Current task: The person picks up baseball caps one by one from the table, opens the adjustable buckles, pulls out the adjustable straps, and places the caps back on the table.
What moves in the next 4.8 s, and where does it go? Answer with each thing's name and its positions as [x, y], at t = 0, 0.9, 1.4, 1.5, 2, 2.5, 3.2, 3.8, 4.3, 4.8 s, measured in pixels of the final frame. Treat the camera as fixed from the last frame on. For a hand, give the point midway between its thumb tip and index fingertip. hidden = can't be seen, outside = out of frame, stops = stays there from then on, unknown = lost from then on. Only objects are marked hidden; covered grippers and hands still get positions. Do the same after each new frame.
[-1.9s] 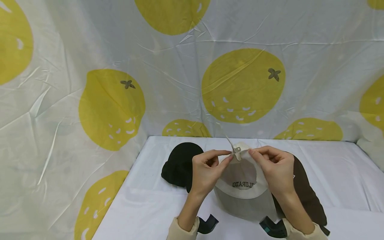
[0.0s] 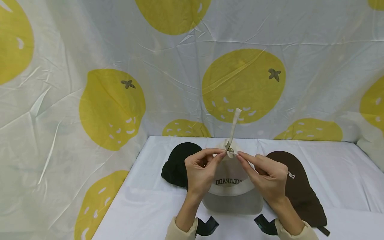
cream baseball cap: [232, 177] [233, 181] [237, 183] [237, 183] [239, 184] [241, 183] [238, 180] [235, 181] [233, 182] [235, 185]
left hand: [221, 154] [226, 157] [229, 158] [229, 158] [229, 159] [221, 156] [206, 147] [206, 168] [209, 157] [211, 158]
right hand: [236, 157] [238, 159] [239, 159] [240, 158] [245, 155] [257, 148] [257, 146] [254, 153] [255, 171] [263, 197]

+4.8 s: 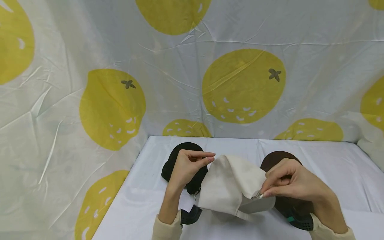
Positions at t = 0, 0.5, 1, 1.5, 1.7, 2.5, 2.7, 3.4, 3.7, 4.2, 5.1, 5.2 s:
cream baseball cap: [234, 185] [235, 188] [236, 189] [237, 190] [236, 190] [236, 185] [235, 186] [236, 186] [237, 178] [232, 154] [227, 160] [227, 160]
left hand: [210, 158] [217, 162] [223, 163] [226, 163] [224, 162] [227, 163] [227, 163] [230, 162] [230, 152] [227, 136] [223, 166] [224, 167]
right hand: [262, 197] [267, 208] [265, 211] [260, 214] [256, 210] [235, 162] [235, 162] [237, 162] [237, 152] [232, 136] [229, 166] [229, 167]

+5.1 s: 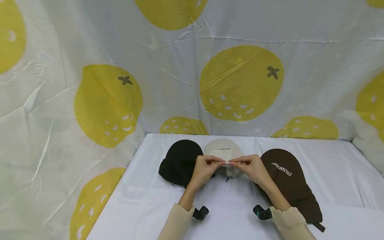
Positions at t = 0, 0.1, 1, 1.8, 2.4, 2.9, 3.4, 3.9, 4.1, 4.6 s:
brown baseball cap: [289, 184] [289, 184] [289, 184] [289, 184] [289, 184] [289, 184] [288, 187] [289, 193] [287, 196] [284, 204]
left hand: [221, 163] [221, 164] [227, 165] [259, 180] [272, 191] [271, 193] [271, 192] [275, 190] [274, 189] [266, 183]
right hand: [226, 164] [227, 164] [242, 158] [275, 176] [288, 198] [287, 202] [289, 201] [293, 195] [293, 193] [287, 183]

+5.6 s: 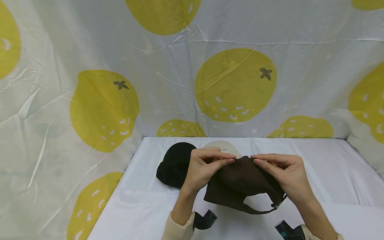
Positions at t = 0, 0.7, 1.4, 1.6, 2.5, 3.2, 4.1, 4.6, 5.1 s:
brown baseball cap: [245, 183] [239, 182] [217, 167] [216, 167] [223, 175] [233, 184] [242, 186] stops
left hand: [230, 161] [219, 156] [190, 145] [189, 144] [203, 151] [207, 155] [247, 173] [243, 172] [241, 170]
right hand: [252, 161] [255, 163] [257, 171] [256, 171] [269, 172] [263, 170] [253, 170] [252, 169] [248, 171]

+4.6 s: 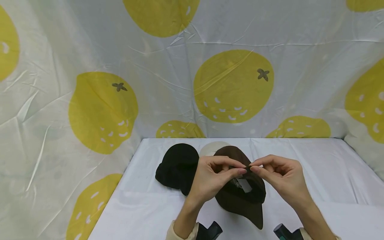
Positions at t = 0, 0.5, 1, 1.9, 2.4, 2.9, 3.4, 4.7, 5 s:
brown baseball cap: [239, 185] [238, 185] [236, 184] [236, 186] [235, 186] [234, 186] [229, 187] [234, 188] [234, 187]
left hand: [241, 172] [240, 170] [234, 165] [233, 171] [233, 176] [231, 173] [227, 170] [215, 160] [216, 161]
right hand: [250, 169] [247, 171] [243, 174] [241, 175] [241, 175] [241, 173] [242, 175] [244, 171] [244, 170]

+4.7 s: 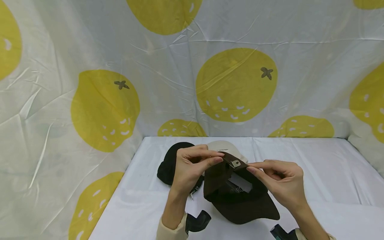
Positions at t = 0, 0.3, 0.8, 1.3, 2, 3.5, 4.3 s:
brown baseball cap: [238, 187] [238, 187] [240, 187] [240, 187] [240, 187] [249, 183] [247, 182]
left hand: [218, 159] [219, 160] [223, 160] [223, 160] [220, 157] [242, 159] [231, 152]
right hand: [247, 170] [247, 170] [248, 169] [248, 168] [249, 168] [258, 155] [252, 159]

